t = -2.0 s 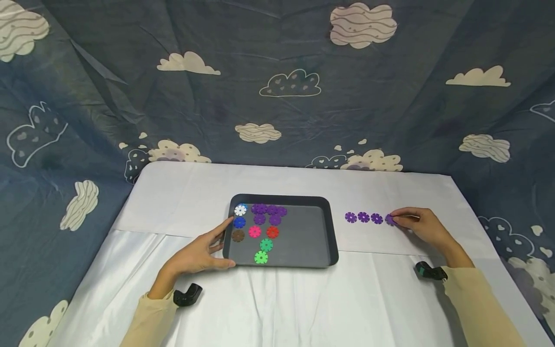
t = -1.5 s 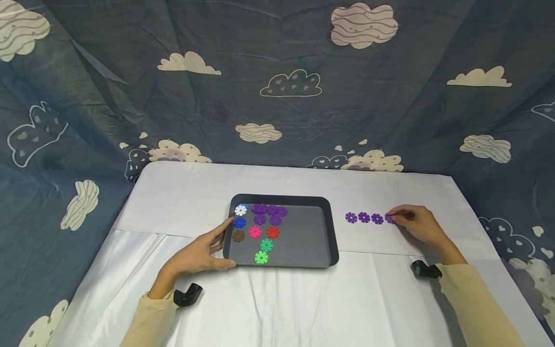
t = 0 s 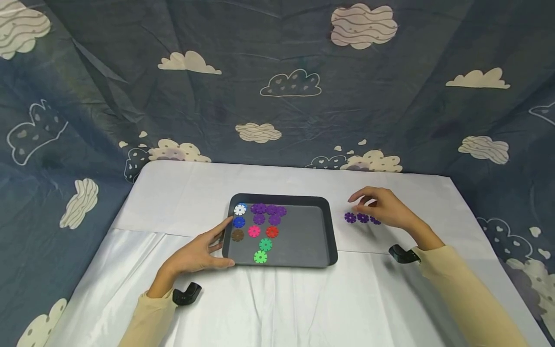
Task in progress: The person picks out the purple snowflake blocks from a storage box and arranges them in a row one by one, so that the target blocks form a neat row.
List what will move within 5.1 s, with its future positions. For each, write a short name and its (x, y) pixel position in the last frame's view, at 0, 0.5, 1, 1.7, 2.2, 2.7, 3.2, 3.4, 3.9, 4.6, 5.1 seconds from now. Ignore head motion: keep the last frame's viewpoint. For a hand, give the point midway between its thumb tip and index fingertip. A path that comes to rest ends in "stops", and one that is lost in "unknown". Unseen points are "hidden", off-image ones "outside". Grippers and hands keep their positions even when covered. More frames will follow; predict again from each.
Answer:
purple snowflake block: (274, 219) (274, 219) (274, 219) (274, 219) (273, 220) (275, 219) (278, 219) (279, 218) (287, 210) (325, 202) (360, 200)
right hand: (358, 205) (319, 205) (290, 214) (284, 219) (283, 222) (284, 224) (286, 224) (286, 223) (293, 212) (330, 200) (366, 198)

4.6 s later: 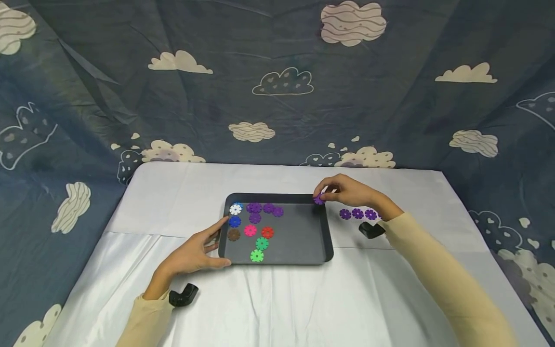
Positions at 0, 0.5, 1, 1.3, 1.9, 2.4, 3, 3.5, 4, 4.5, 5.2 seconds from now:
purple snowflake block: (319, 200) (354, 196) (392, 203) (396, 210) (396, 215) stops
right hand: (324, 198) (360, 194) (397, 201) (403, 207) (404, 212) (405, 212) (405, 211) (391, 199) (352, 191) (308, 202) (287, 212)

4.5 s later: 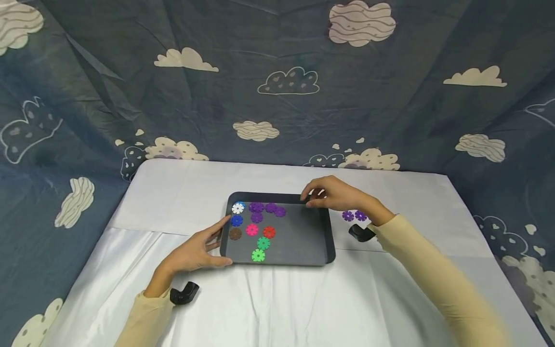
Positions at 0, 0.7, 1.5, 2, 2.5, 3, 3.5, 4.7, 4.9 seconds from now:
purple snowflake block: (280, 212) (280, 212) (282, 221) (285, 223) (288, 222) (291, 212) (306, 206) (352, 224) (353, 227)
right hand: (312, 203) (289, 212) (290, 224) (293, 226) (295, 223) (298, 210) (313, 204) (362, 222) (364, 225)

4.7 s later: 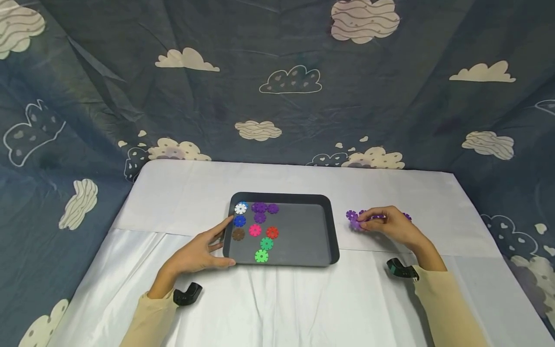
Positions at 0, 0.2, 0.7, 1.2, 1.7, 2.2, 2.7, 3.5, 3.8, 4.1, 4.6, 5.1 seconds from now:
purple snowflake block: (273, 208) (273, 208) (273, 208) (273, 208) (273, 208) (273, 208) (273, 208) (272, 209) (276, 217) (279, 218) stops
right hand: (366, 222) (368, 225) (367, 228) (366, 227) (363, 225) (349, 215) (312, 208) (281, 212) (283, 217) (285, 219) stops

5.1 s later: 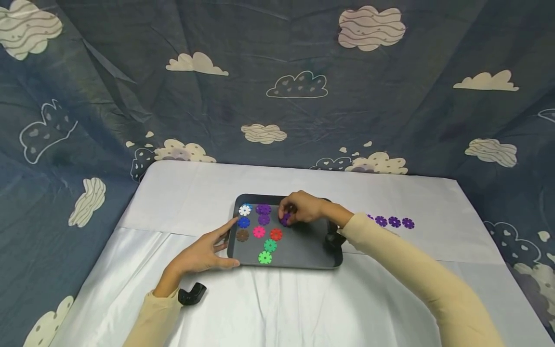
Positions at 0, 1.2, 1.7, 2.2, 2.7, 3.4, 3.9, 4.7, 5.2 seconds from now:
purple snowflake block: (286, 219) (325, 202) (359, 206) (371, 218) (372, 225) (373, 232) stops
right hand: (293, 221) (333, 201) (366, 205) (379, 216) (381, 225) (381, 231) (381, 232) (381, 231) (380, 226)

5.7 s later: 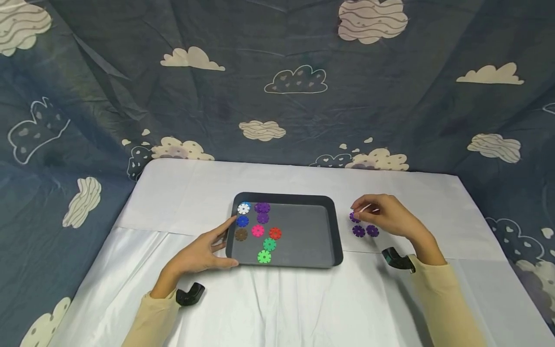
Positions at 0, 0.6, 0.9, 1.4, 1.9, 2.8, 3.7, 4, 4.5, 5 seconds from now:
purple snowflake block: (263, 218) (263, 218) (263, 218) (263, 218) (261, 218) (265, 220) (279, 211) (289, 208) (319, 201) (363, 204)
right hand: (360, 213) (309, 208) (293, 209) (273, 214) (269, 219) (272, 222) (285, 214) (295, 209) (325, 201) (367, 204)

